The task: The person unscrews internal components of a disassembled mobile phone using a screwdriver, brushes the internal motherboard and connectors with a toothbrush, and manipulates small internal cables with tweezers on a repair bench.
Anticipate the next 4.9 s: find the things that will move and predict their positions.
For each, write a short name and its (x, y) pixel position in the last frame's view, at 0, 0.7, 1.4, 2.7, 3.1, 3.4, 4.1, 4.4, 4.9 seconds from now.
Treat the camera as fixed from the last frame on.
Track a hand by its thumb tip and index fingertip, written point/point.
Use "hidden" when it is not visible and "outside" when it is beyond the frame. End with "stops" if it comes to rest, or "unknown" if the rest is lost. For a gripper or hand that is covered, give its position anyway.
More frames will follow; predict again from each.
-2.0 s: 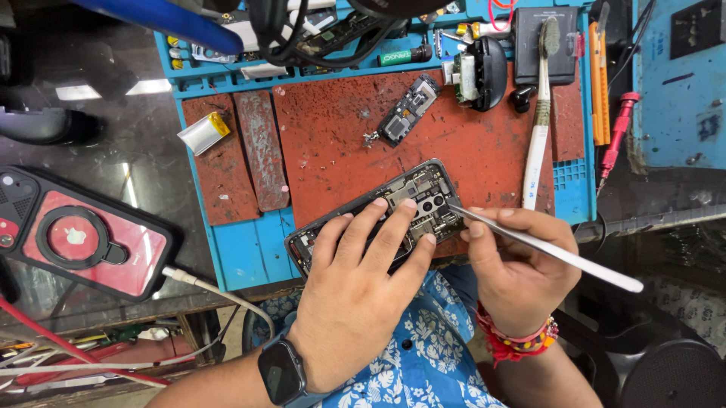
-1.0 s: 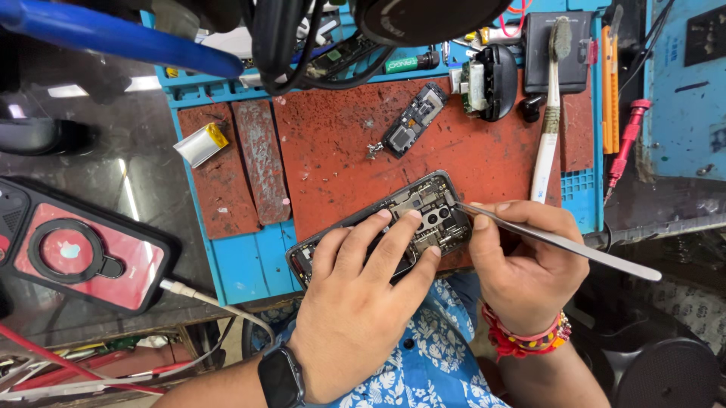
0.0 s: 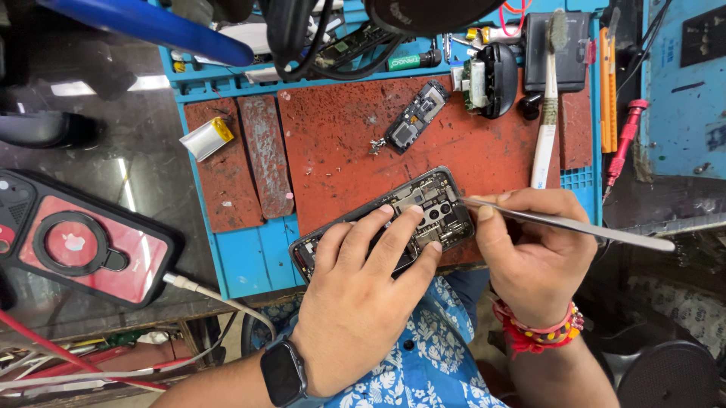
metal tweezers: (565, 224) (538, 213) (544, 220) (582, 135) stops
red precision screwdriver: (624, 148) (624, 148) (624, 148) (624, 148) (624, 148) (624, 148) (718, 195) (564, 198) (429, 182)
left hand: (411, 283)/(432, 247) (412, 283)/(433, 244) (443, 284)/(431, 194) (433, 280)/(422, 195) (432, 280)/(421, 195) (436, 281)/(433, 203) (407, 296)/(405, 227) (335, 257)/(324, 215) (288, 219)/(283, 191)
right hand: (483, 206)/(506, 201) (467, 193)/(482, 187) (468, 196)/(486, 190) (643, 150)/(668, 135) (626, 145)/(657, 112) (619, 157)/(670, 109) (692, 194)/(705, 176) (543, 202)/(565, 184) (415, 195)/(433, 168)

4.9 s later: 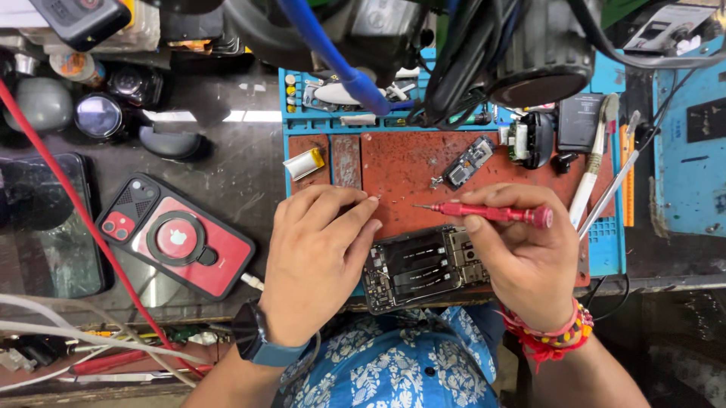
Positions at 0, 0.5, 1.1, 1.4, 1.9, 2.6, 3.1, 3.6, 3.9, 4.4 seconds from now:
red precision screwdriver: (488, 212) (481, 205) (506, 233) (507, 236) (518, 245) (613, 264) (587, 263) (577, 260) (567, 273) (565, 257)
disassembled phone: (429, 267) (429, 267) (426, 256) (415, 247) (415, 260) (422, 252) stops
left hand: (374, 227)/(375, 203) (379, 224)/(382, 203) (419, 239)/(414, 210) (427, 235)/(429, 219) (435, 240)/(440, 223) (465, 293)/(467, 242) stops
right hand: (475, 221)/(494, 200) (470, 212)/(487, 194) (493, 244)/(514, 221) (494, 248)/(512, 226) (506, 255)/(522, 234) (605, 266)/(621, 258) (570, 265)/(586, 253) (558, 262)/(578, 247) (552, 283)/(555, 267) (536, 271)/(556, 252)

